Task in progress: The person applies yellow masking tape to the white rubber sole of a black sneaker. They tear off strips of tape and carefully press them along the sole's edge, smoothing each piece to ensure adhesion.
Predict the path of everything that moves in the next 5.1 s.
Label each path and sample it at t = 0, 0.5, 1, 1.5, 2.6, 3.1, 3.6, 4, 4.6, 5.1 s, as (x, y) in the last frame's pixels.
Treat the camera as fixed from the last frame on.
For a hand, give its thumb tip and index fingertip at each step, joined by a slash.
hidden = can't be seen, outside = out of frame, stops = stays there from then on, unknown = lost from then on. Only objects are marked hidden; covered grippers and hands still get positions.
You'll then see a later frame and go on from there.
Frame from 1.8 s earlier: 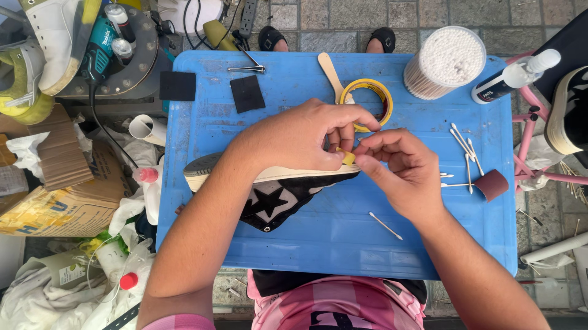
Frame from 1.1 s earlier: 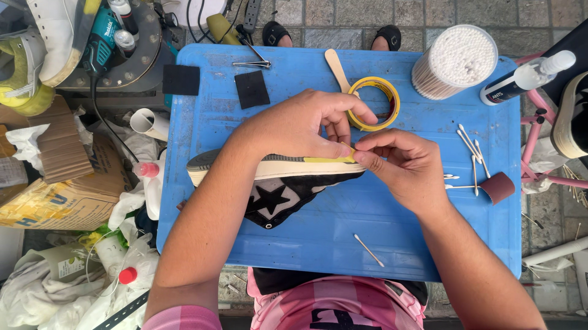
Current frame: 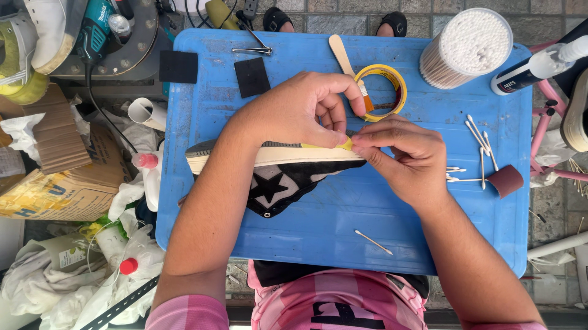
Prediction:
left hand: (344, 144)/(358, 115) (344, 143)/(355, 116) (343, 144)/(354, 116) (343, 145)/(354, 116) (345, 145)/(354, 116) (345, 145)/(355, 116) (345, 146)/(355, 117) (344, 148)/(349, 123) (343, 143)/(345, 124) (341, 137)/(340, 128)

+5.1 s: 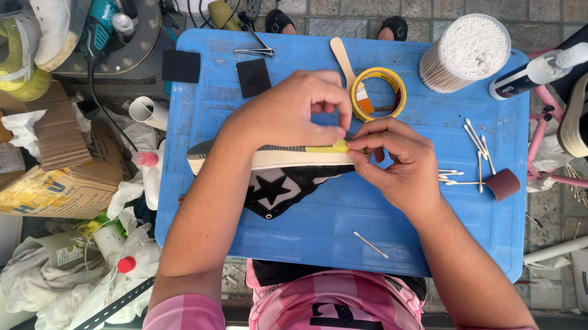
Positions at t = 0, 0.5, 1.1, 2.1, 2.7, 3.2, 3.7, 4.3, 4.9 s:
left hand: (341, 138)/(340, 129) (341, 154)/(332, 142) (341, 149)/(341, 142) (325, 125)/(313, 130) (342, 156)/(334, 143) (338, 150)/(330, 141) (334, 151)/(320, 141) stops

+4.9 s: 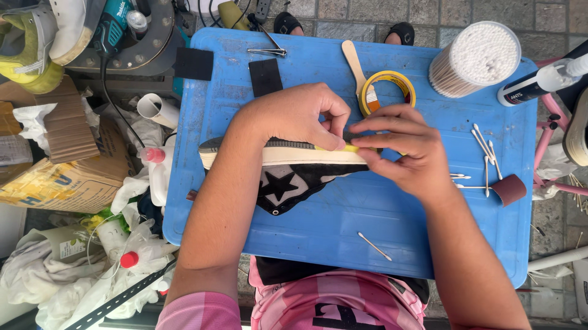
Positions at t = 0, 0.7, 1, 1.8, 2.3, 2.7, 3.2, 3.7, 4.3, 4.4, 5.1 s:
black sneaker with white sole and star: (286, 172) (288, 174) (288, 174) (286, 168) (287, 168) (286, 166) (286, 160) (286, 160) (285, 169) stops
roll of yellow masking tape: (388, 97) (388, 97) (388, 97) (388, 97) (388, 97) (388, 97) (388, 97) (386, 105) (390, 109) (391, 109) (403, 110)
strip of yellow masking tape: (352, 148) (351, 149) (346, 148) (336, 137) (349, 139) (353, 138) (357, 128) (358, 127) (359, 150) stops
left hand: (338, 150)/(329, 143) (326, 153)/(324, 145) (322, 153)/(321, 143) (314, 138)/(317, 131) (314, 139)/(337, 128) (312, 137)/(321, 130) (308, 130)/(317, 122) (325, 135)/(328, 125) (372, 125)/(366, 110) (370, 125)/(366, 112) (369, 127)/(362, 116)
right hand: (362, 154)/(359, 144) (367, 150)/(363, 142) (363, 151)/(358, 143) (350, 142)/(343, 133) (361, 145)/(350, 133) (403, 144)/(391, 128) (387, 130)/(385, 113) (394, 130)/(391, 110) (375, 144)/(381, 117) (375, 144)/(382, 116) (371, 149)/(387, 115)

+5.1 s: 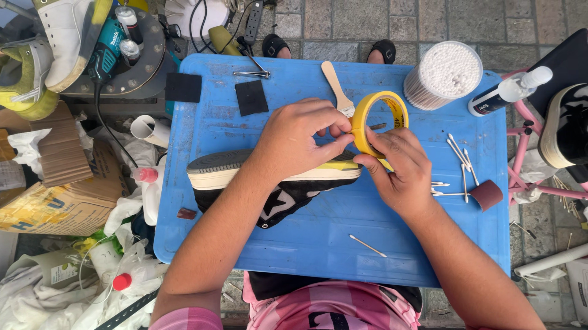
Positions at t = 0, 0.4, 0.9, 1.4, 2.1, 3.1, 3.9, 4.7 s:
roll of yellow masking tape: (380, 124) (378, 124) (373, 129) (385, 143) (372, 142) (384, 136) (387, 141) (390, 139)
strip of yellow masking tape: (340, 165) (340, 165) (338, 157) (337, 150) hidden hidden hidden hidden
left hand: (350, 140)/(342, 131) (348, 143)/(340, 135) (351, 162)/(340, 155) (331, 190)/(340, 142) (356, 160)/(345, 143) (340, 153)/(330, 151) stops
right hand: (354, 160)/(366, 129) (353, 161)/(363, 131) (357, 156)/(365, 138) (374, 151)/(377, 142) (353, 148)/(363, 138) (361, 166)/(360, 152) (371, 170)/(354, 153) (368, 170)/(348, 152)

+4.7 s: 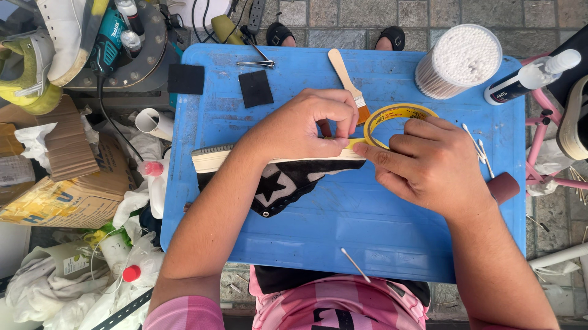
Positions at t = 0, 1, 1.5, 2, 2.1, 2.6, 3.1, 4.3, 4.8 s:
left hand: (346, 146)/(334, 140) (345, 148)/(333, 141) (346, 147)/(334, 142) (346, 148)/(332, 143) (346, 148)/(333, 143) (346, 149)/(333, 141) (349, 153)/(346, 129) (351, 152)/(355, 128) (357, 150)/(354, 126)
right hand: (377, 164)/(357, 145) (375, 164)/(356, 149) (374, 165)/(355, 148) (375, 164)/(354, 148) (375, 165)/(354, 148) (374, 166)/(356, 150) (375, 165)/(353, 149) (377, 161)/(376, 152) (375, 162)/(375, 152)

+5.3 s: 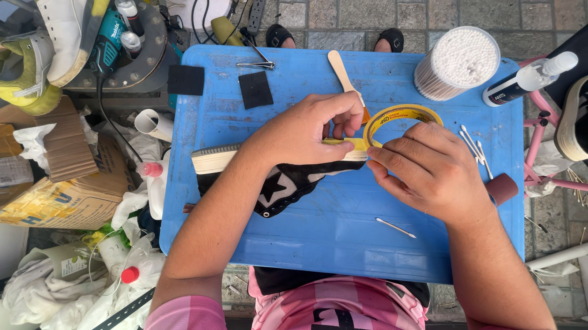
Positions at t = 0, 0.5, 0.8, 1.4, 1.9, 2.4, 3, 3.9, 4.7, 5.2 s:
black sneaker with white sole and star: (276, 175) (276, 175) (276, 175) (277, 175) (276, 175) (274, 157) (274, 172) (246, 148) stops
roll of yellow masking tape: (402, 130) (402, 130) (402, 130) (399, 141) (400, 125) (377, 93) (388, 90) (386, 90) (393, 94) (392, 114)
strip of yellow masking tape: hidden hidden hidden hidden hidden (342, 118) (338, 146) hidden (303, 113) (303, 113)
yellow utility knife: hidden hidden hidden hidden hidden (385, 152) (385, 152) (380, 148) (426, 144) (403, 147)
left hand: (355, 150)/(348, 129) (351, 146)/(348, 139) (352, 147)/(343, 141) (361, 145)/(356, 127) (364, 148)/(359, 124) (351, 106)/(346, 93) (322, 194)/(306, 132) (350, 149)/(336, 96) (379, 117)/(380, 111) (378, 148)/(372, 140)
right hand: (373, 163)/(375, 153) (373, 162)/(376, 152) (374, 162)/(373, 152) (370, 169)/(372, 152) (373, 162)/(381, 144) (379, 121)/(373, 108) (372, 130)/(372, 115) (382, 156)/(382, 143) (428, 144)/(422, 142) (397, 151)/(398, 141)

